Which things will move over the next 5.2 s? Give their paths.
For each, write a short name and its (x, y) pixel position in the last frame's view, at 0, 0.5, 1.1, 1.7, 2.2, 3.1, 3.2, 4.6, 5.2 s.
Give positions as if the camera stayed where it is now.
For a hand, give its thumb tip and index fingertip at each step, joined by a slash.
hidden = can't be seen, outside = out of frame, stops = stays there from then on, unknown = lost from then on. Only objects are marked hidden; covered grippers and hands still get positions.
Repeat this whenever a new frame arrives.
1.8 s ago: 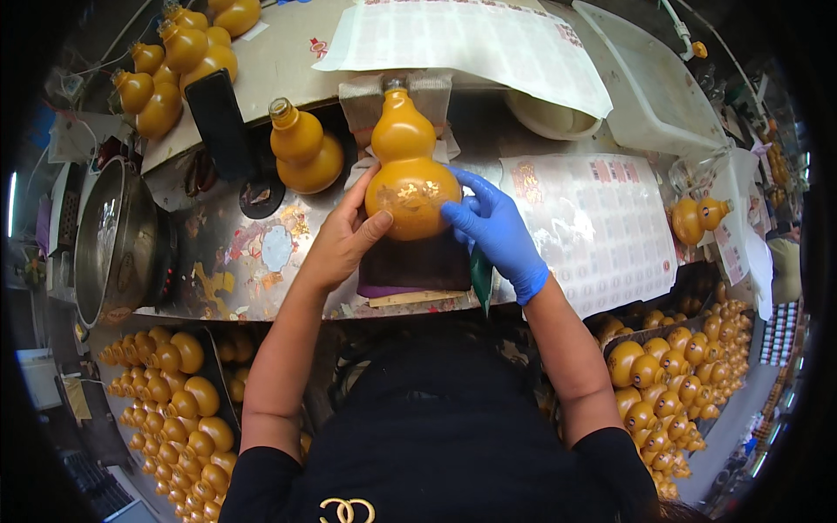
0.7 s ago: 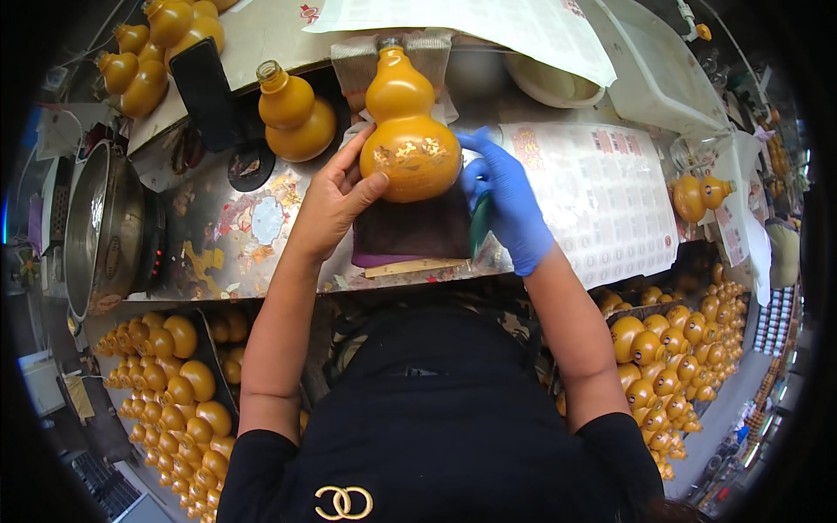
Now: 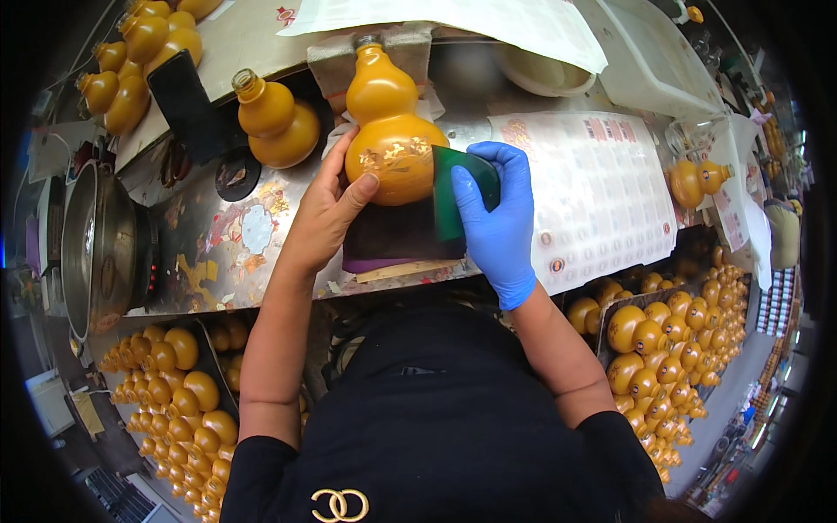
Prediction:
green plastic scraper: (460, 190) (417, 205) (386, 243) (470, 211) (471, 201) (471, 206) (471, 207) (473, 199) (484, 215)
left hand: (380, 173)/(358, 130) (363, 166)/(363, 129) (343, 153)/(353, 123) (370, 156)/(368, 132) (350, 149)/(364, 131) (403, 149)/(357, 102) (402, 148)/(357, 103) (350, 147)/(365, 133) (344, 163)/(354, 131)
right hand: (454, 176)/(476, 152) (424, 227)/(419, 200) (399, 241)/(391, 212) (422, 143)/(413, 140) (430, 133)/(417, 142) (437, 124)/(415, 152) (438, 125)/(416, 152) (429, 134)/(413, 147) (435, 156)/(419, 148)

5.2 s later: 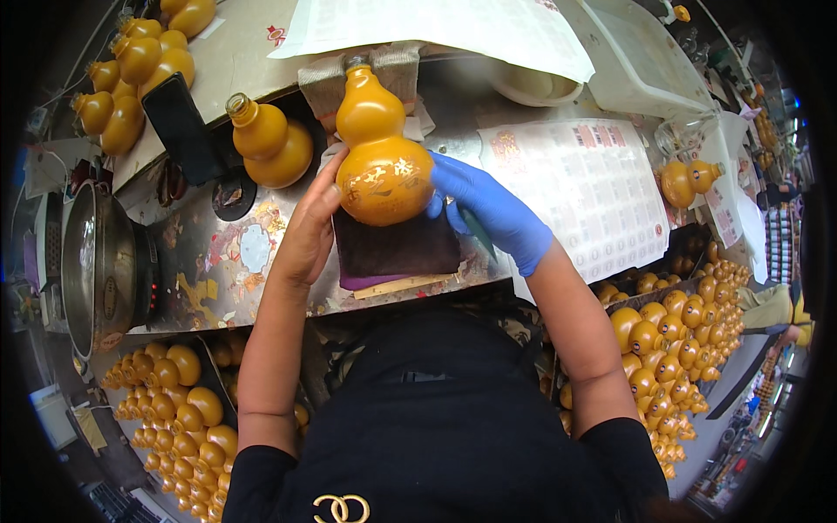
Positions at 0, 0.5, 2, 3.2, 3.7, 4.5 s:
green plastic scraper: (476, 230) (461, 209) (444, 186) (409, 159) (397, 160) (391, 239)
left hand: (339, 185)/(347, 151) (331, 172)/(348, 155) (338, 174)/(349, 150) (409, 236)/(350, 148) (400, 225)/(350, 147) (389, 225)/(337, 145)
right hand: (427, 176)/(412, 165) (437, 147)/(416, 173) (443, 177)/(469, 154) (404, 174)/(407, 139) (393, 172)/(390, 134) (412, 241)/(391, 221)

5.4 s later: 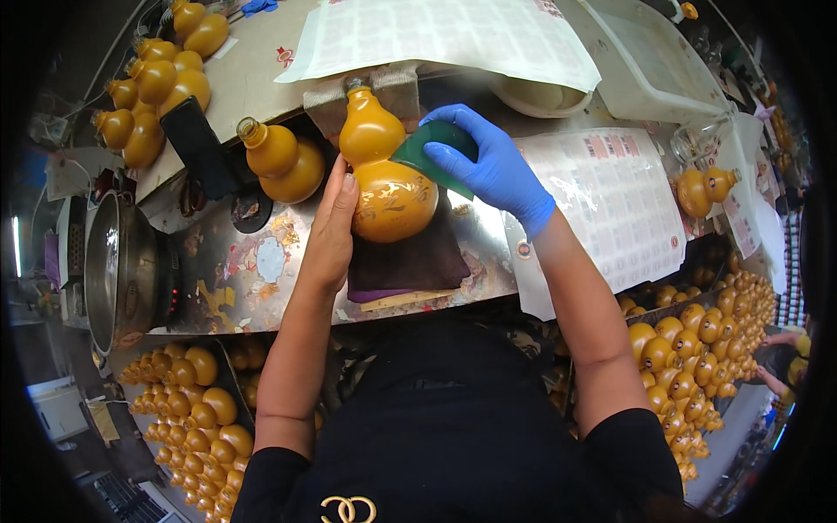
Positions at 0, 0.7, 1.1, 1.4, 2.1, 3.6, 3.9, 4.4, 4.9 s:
green plastic scraper: (434, 154) (433, 191) (447, 188) (398, 269) (619, 265) (637, 247) (479, 181) (462, 176) (455, 195)
small round blue and orange decal: hidden hidden hidden hidden (680, 241) (640, 163) (379, 131) (373, 132) (367, 136)
left hand: (344, 176)/(351, 155) (345, 181)/(342, 152) (332, 181)/(351, 155) (333, 180)/(353, 156) (259, 237)/(269, 201) (297, 186)/(293, 157) (335, 147)/(343, 126) (360, 135)/(365, 122) (359, 135)/(371, 121)
right hand: (429, 153)/(428, 125) (428, 186)/(452, 157) (441, 191)/(437, 171) (427, 274)/(395, 270) (645, 228)/(631, 233) (643, 172)/(635, 172) (392, 137)/(400, 133) (386, 121)/(408, 124) (376, 129)/(397, 143)

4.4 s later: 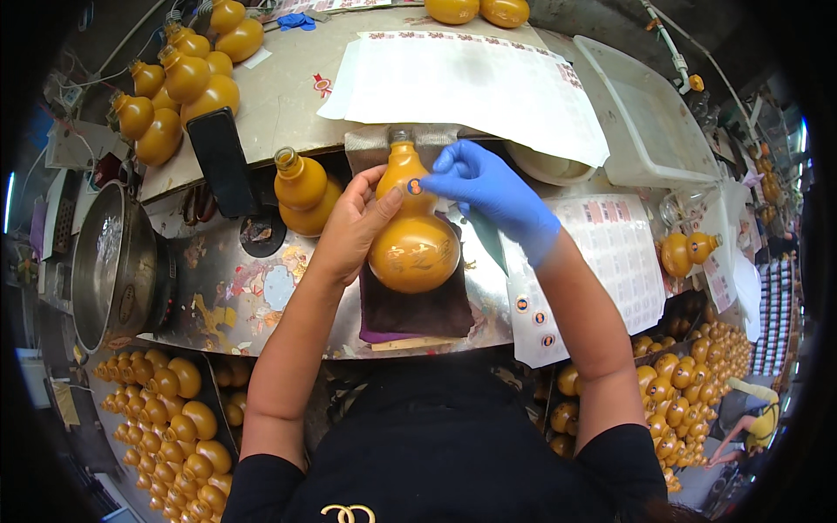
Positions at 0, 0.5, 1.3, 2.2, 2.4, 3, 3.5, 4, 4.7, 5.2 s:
yellow gourd-shaped bottle with gold lettering: (411, 218) (410, 220) (411, 220) (411, 222) (411, 224) (435, 212) (410, 217) stops
green plastic scraper: (487, 238) (474, 252) (477, 251) (476, 252) (478, 255) (461, 205) (443, 157) (417, 159) (419, 211) (423, 224)
left hand: (398, 185)/(398, 170) (398, 186)/(404, 169) (404, 186)/(407, 172) (400, 178)/(407, 171) (397, 181)/(408, 175) (448, 181)/(424, 173) (423, 194)/(410, 170) (423, 203)/(407, 175) (398, 170)/(413, 174) (412, 177)/(412, 173)
right hand: (427, 178)/(442, 181) (414, 182)/(423, 194) (418, 184)/(423, 197) (415, 185)/(422, 199) (418, 188)/(422, 198) (528, 166)/(493, 188) (447, 152)/(441, 130) (420, 157)/(411, 134) (444, 222)/(428, 220) (447, 230)/(431, 229)

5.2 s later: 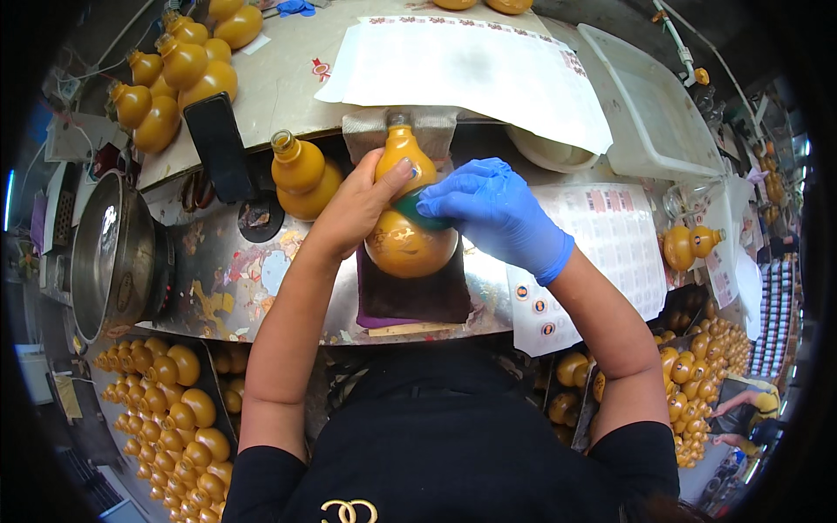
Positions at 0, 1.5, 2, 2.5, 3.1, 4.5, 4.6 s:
yellow gourd-shaped bottle with gold lettering: (408, 207) (409, 208) (407, 204) (408, 207) (408, 208) (408, 231) (402, 219)
green plastic scraper: (421, 208) (425, 146) (425, 141) (415, 200) (429, 149) (499, 206) (527, 227)
left hand: (410, 161)/(411, 157) (410, 169)/(407, 158) (398, 169)/(411, 153) (404, 148)/(411, 158) (382, 146)/(407, 151) (404, 156)/(403, 171) (387, 131)/(386, 147)
right hand: (445, 215)/(428, 213) (429, 147)/(429, 126) (434, 156)/(430, 136) (444, 210)/(431, 209) (434, 146)/(433, 129) (496, 220)/(498, 197) (519, 238)/(524, 217)

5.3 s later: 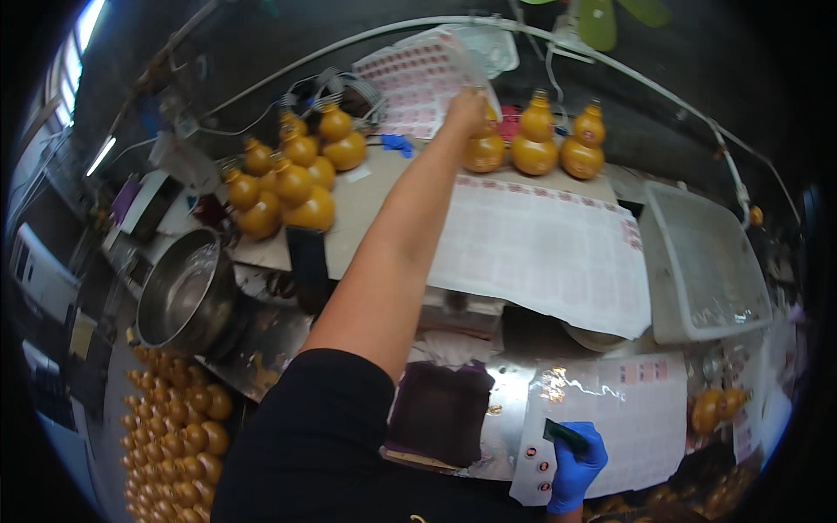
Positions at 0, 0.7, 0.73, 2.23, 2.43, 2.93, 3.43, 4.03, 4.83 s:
green plastic scraper: (565, 435) (533, 434) (532, 438) hidden (509, 445) (508, 462) (458, 465) (609, 375) (554, 488)
plain yellow gourd-shaped bottle: (303, 199) (298, 192) (293, 195) (170, 294) (164, 297) (144, 280) (433, 371) (450, 360) (456, 365)
left hand: (496, 117)/(488, 100) (297, 152)/(291, 151) (295, 153)/(289, 152) (181, 277)/(178, 272) (178, 272)/(175, 267) (110, 251)/(110, 249) (419, 295)/(420, 276) (439, 400)/(440, 360) (442, 393)/(440, 355)
right hand: (556, 440)/(566, 433) (528, 441)/(540, 433) (527, 445)/(538, 436) unknown

